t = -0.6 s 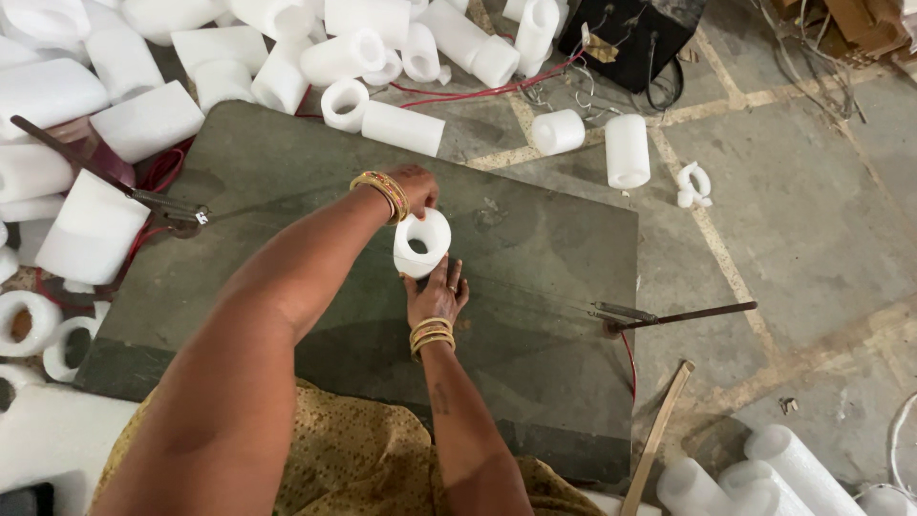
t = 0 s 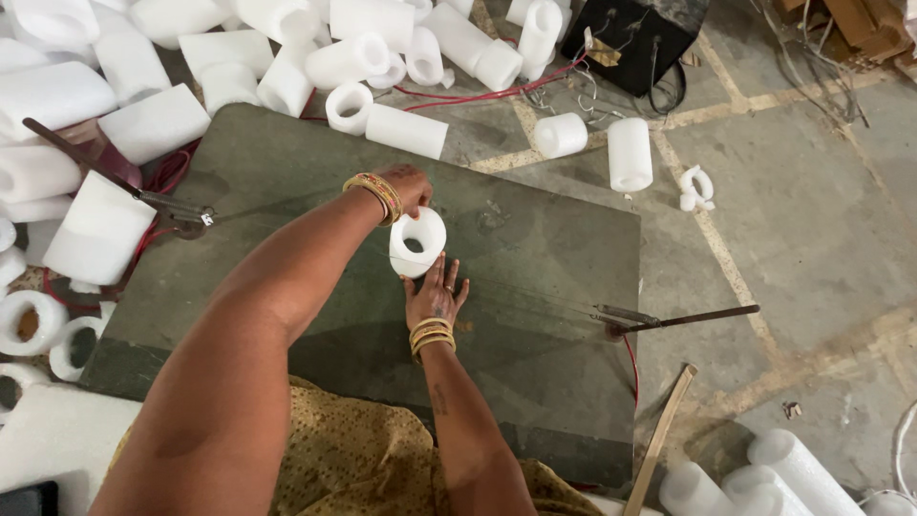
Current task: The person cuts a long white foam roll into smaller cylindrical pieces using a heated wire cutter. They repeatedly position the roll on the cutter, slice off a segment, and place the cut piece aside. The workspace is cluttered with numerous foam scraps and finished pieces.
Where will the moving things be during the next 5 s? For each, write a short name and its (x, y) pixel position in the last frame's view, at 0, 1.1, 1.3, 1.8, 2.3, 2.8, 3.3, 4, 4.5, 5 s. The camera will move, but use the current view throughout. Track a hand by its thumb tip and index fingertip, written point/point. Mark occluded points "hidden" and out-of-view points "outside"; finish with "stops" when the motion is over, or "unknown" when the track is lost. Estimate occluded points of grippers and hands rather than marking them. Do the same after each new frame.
short white foam tube piece: (417, 236) (411, 235) (410, 234) (406, 234) (383, 138) (310, 374) (318, 485) (226, 484) (90, 480) (232, 462)
short white foam tube piece: hidden hidden hidden hidden hidden hidden (400, 493) (433, 422) (374, 406) (342, 429)
left hand: (416, 220)/(421, 207) (408, 217)/(413, 206) (405, 217)/(408, 205) (399, 216)/(398, 200) (365, 128)/(359, 117) (260, 359)/(270, 326) outside/(280, 424) outside/(246, 402) (6, 515)/(114, 424) (188, 476)/(252, 401)
right hand: (405, 276)/(442, 255) (405, 276)/(437, 253) (404, 275)/(436, 251) (402, 274)/(433, 251) (394, 305)/(425, 273) (428, 368)/(428, 319) outside/(440, 419) (484, 474)/(442, 429) (420, 458)/(405, 416) (345, 477)/(368, 448)

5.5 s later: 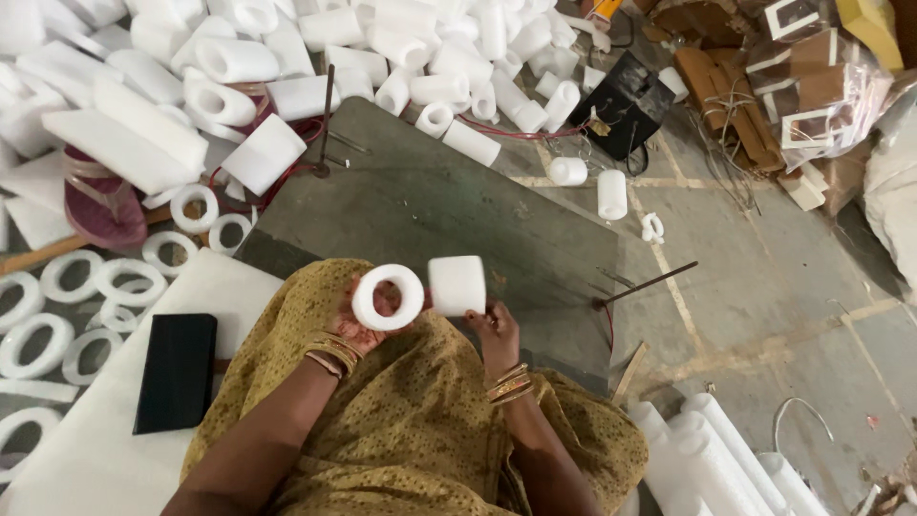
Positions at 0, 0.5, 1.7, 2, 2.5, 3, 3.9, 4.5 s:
short white foam tube piece: (387, 297) (374, 275) (377, 272) (382, 273) (382, 282) (370, 272) (196, 259) (108, 223)
left hand: (394, 286)/(401, 267) (389, 279)/(393, 257) (396, 281)/(392, 247) (401, 283)/(394, 246) (399, 291)/(387, 248) (377, 272)/(356, 220) (140, 235)/(159, 240) (243, 247)/(251, 254)
right hand: (470, 312)/(477, 302) (483, 304)/(486, 292) (474, 314)/(468, 305) (481, 423)/(493, 447) (585, 464)/(590, 473) (681, 440)/(690, 446) (545, 347)/(556, 349) (537, 348)/(546, 347)

